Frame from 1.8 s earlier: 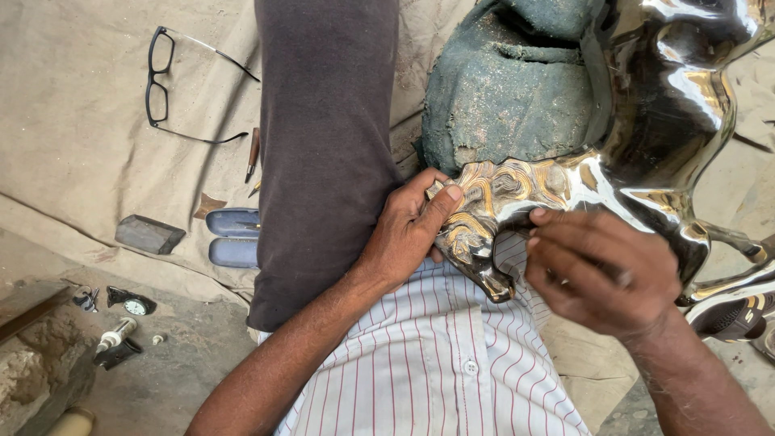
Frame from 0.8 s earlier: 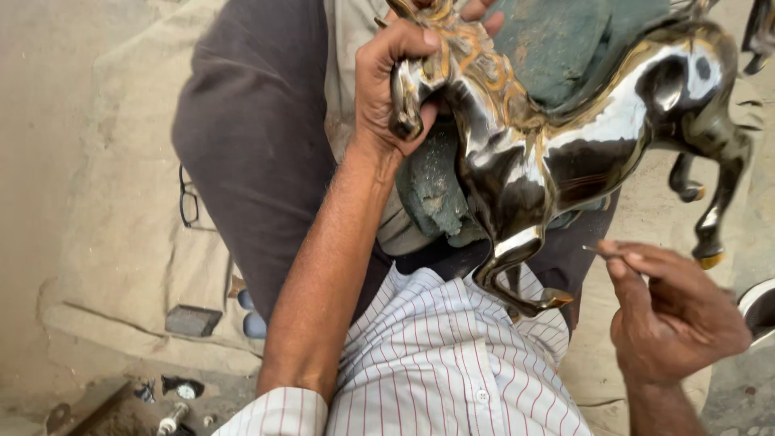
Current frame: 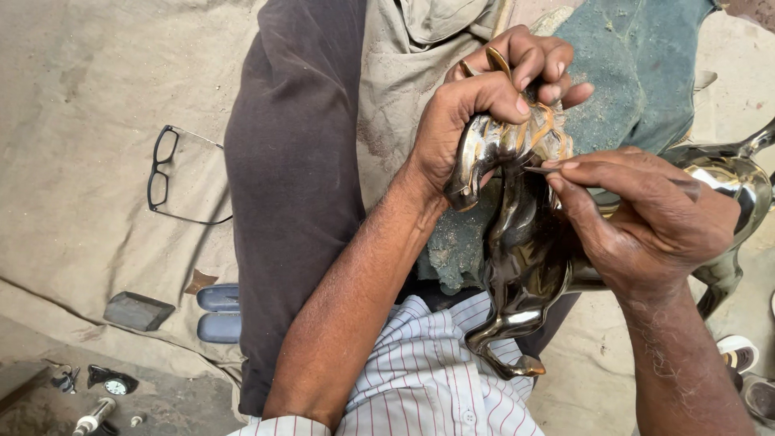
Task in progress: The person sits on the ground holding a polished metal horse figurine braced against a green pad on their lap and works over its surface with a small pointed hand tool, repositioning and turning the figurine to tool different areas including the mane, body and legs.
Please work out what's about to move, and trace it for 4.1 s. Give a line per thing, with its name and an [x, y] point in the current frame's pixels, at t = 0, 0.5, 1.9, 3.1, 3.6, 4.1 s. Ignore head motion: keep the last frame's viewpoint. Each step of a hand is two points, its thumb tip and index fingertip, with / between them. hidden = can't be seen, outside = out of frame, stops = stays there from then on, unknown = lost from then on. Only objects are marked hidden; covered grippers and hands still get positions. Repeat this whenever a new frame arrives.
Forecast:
polished metal horse figurine: [575, 230] [573, 231] [596, 219] [594, 227] [587, 229] [596, 240]
small pointed tool with wooden handle: [599, 176] [596, 205] [580, 247] [581, 276] [577, 298] [576, 327]
left hand: [509, 110]/[503, 99] [519, 107]/[506, 99] [530, 109]/[515, 111] [532, 108]/[522, 124] [523, 90]/[513, 124] [521, 75]/[507, 119]
right hand: [556, 166]/[573, 164] [554, 193]/[572, 193] [549, 234]/[562, 237] [542, 258]/[551, 259] [526, 279]/[541, 283] [533, 305]/[546, 305]

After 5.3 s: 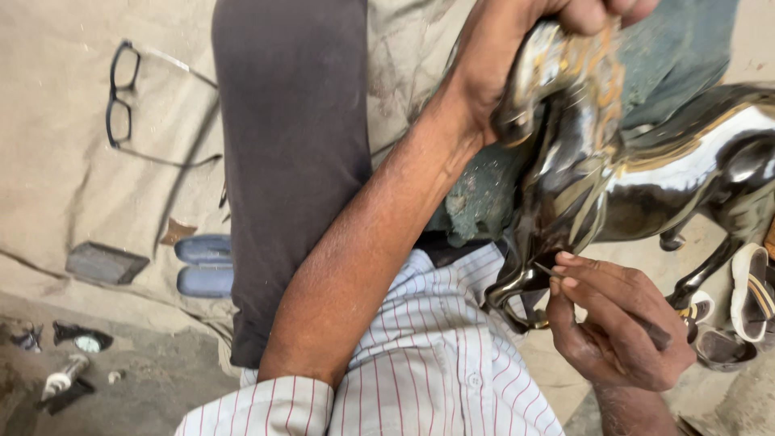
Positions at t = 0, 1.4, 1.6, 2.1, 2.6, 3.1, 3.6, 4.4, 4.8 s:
polished metal horse figurine: [636, 188] [602, 178] [637, 153] [638, 151] [644, 165] [641, 167] [639, 176] stops
small pointed tool with wooden handle: [605, 303] [654, 155] [649, 184] [643, 187] [632, 218] [636, 219] [631, 241] [626, 263] [617, 278]
left hand: [581, 17]/[581, 28] [573, 27]/[581, 20] [578, 24]/[592, 15] [575, 23]/[580, 24] [590, 47]/[565, 54] [584, 38]/[577, 48] [562, 20]/[576, 34] [552, 20]/[576, 40] [545, 20]/[569, 36]
right hand: [560, 273]/[576, 275] [606, 147]/[627, 143] [603, 166]/[622, 168] [597, 167]/[612, 172] [586, 199]/[607, 197] [583, 202]/[601, 199] [578, 222]/[593, 216] [565, 244]/[585, 244] [566, 254]/[581, 253]

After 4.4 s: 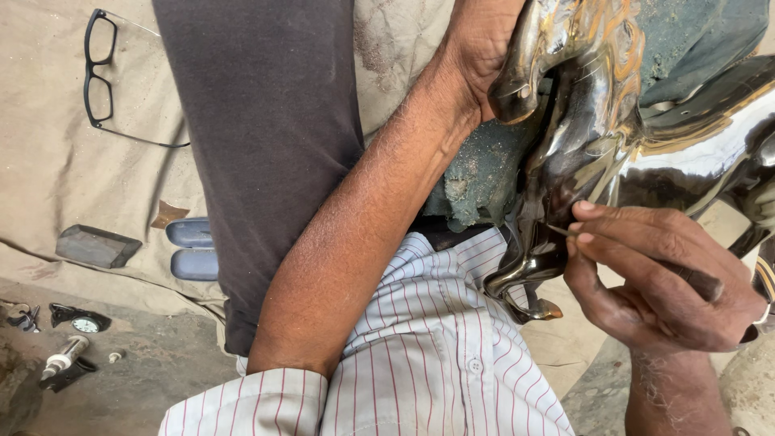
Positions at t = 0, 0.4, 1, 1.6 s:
small pointed tool with wooden handle: [636, 258] [624, 273] [623, 281] [619, 346]
left hand: outside/[593, 4] outside/[585, 1] outside/[588, 4] [548, 11]/[562, 25]
right hand: [570, 234]/[592, 236] [570, 245]/[587, 246] [566, 256]/[587, 261] [579, 313]/[594, 323]

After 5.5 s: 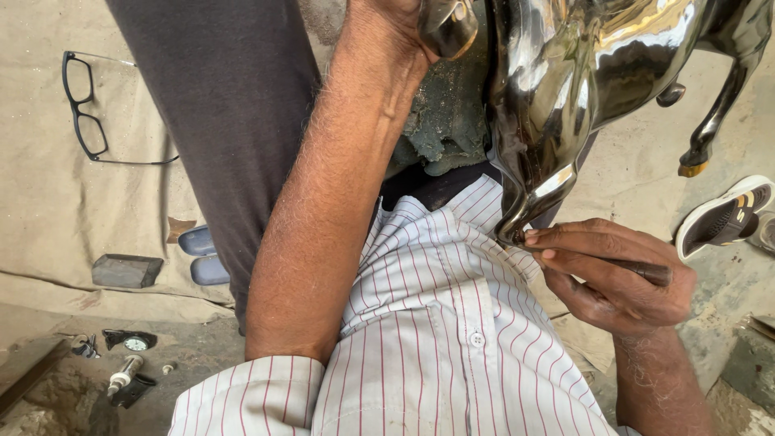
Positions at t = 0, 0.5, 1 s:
small pointed tool with wooden handle: [599, 260] [595, 255] [584, 211]
right hand: [540, 249]/[549, 243] [539, 252]/[551, 244] [551, 207]/[570, 200]

